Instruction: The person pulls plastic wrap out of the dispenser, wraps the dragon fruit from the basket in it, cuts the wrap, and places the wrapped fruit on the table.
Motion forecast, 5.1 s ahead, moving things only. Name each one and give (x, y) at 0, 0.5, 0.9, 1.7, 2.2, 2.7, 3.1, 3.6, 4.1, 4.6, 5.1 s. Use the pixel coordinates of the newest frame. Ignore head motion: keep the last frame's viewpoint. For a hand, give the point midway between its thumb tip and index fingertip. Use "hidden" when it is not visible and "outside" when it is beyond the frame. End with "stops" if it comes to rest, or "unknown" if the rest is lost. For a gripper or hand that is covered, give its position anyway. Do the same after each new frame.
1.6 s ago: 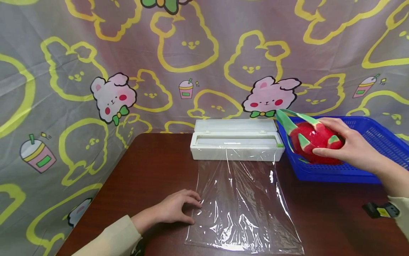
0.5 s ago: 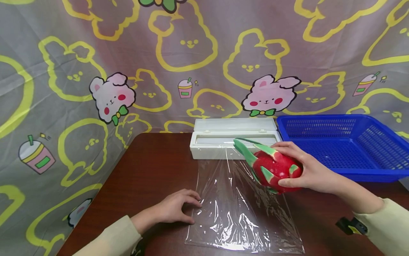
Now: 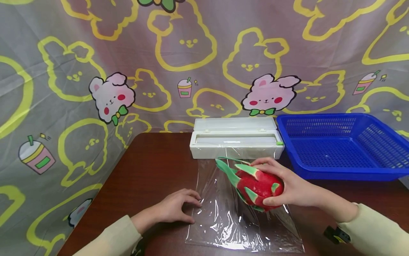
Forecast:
red and green dragon fruit: (258, 187) (245, 205) (243, 215) (242, 219) (240, 217) (240, 216) (240, 216) (241, 216) (241, 222) (243, 221) (244, 219)
left hand: (198, 215) (198, 215) (198, 215) (197, 216) (197, 217) (193, 213) (190, 233) (190, 245) (188, 245) (189, 242) (192, 231)
right hand: (257, 187) (245, 208) (244, 217) (242, 218) (240, 214) (240, 212) (240, 212) (240, 209) (244, 214) (244, 213) (244, 208)

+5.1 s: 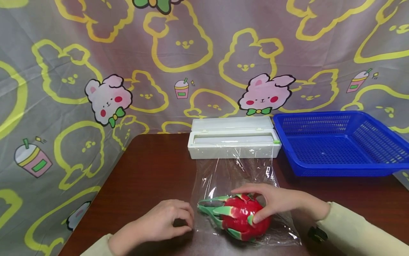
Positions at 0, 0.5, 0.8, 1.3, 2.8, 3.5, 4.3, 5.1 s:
red and green dragon fruit: (242, 218) (243, 216) (243, 216) (243, 215) (243, 212) (243, 212) (239, 209) (239, 201)
clear plastic wrap sheet: (240, 198) (241, 198) (241, 197) (241, 197) (240, 195) (240, 194) (237, 190) (237, 186)
left hand: (191, 230) (206, 211) (215, 202) (220, 202) (219, 200) (219, 200) (219, 198) (220, 193)
right hand: (242, 207) (242, 204) (242, 203) (241, 202) (291, 246) (285, 237) (263, 208) (253, 188)

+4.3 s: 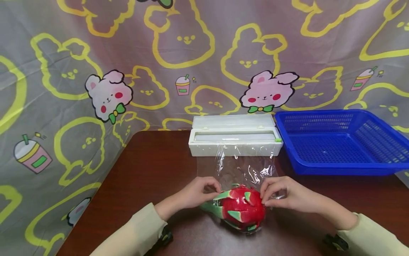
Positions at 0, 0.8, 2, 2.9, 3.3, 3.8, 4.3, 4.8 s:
red and green dragon fruit: (240, 208) (240, 199) (239, 195) (238, 195) (238, 195) stops
left hand: (220, 196) (221, 192) (218, 188) (211, 174) (221, 193) (224, 192) (225, 188) (226, 186)
right hand: (265, 207) (254, 187) (257, 186) (257, 188) (257, 188) (258, 193) (256, 191) (255, 187)

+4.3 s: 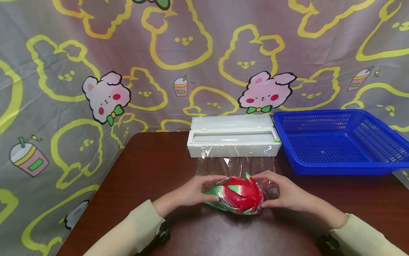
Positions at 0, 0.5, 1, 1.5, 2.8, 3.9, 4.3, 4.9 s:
red and green dragon fruit: (238, 195) (237, 193) (236, 189) (237, 185) (237, 181) stops
clear plastic wrap sheet: (236, 183) (236, 182) (236, 179) (236, 178) (237, 176) stops
left hand: (223, 190) (224, 187) (223, 182) (223, 177) (222, 176) (223, 172) (217, 163) (226, 181)
right hand: (255, 192) (254, 188) (252, 181) (247, 180) (257, 173) (250, 178) stops

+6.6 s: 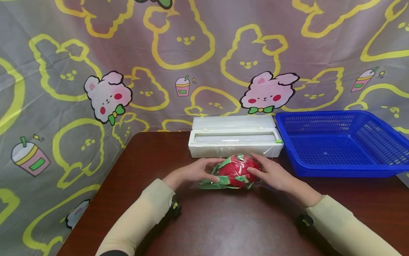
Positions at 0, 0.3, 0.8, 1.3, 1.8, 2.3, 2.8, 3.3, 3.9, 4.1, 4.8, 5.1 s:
red and green dragon fruit: (236, 171) (236, 170) (235, 170) (235, 169) (235, 168) (235, 165) (234, 163) (232, 164) (234, 170) stops
left hand: (223, 171) (223, 170) (222, 169) (219, 166) (228, 169) (228, 164) (224, 161) (223, 163) (224, 169) stops
right hand: (248, 163) (245, 168) (241, 169) (241, 168) (242, 166) (240, 161) (236, 157) (245, 153) (243, 162) (242, 164) (250, 157) (259, 148)

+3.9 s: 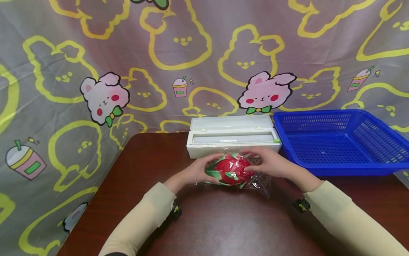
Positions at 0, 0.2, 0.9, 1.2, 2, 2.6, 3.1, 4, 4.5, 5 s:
left hand: (222, 169) (222, 169) (220, 169) (220, 169) (221, 165) (232, 144) (225, 140) (190, 144) stops
right hand: (242, 162) (240, 164) (249, 157) (257, 148) (274, 141) stops

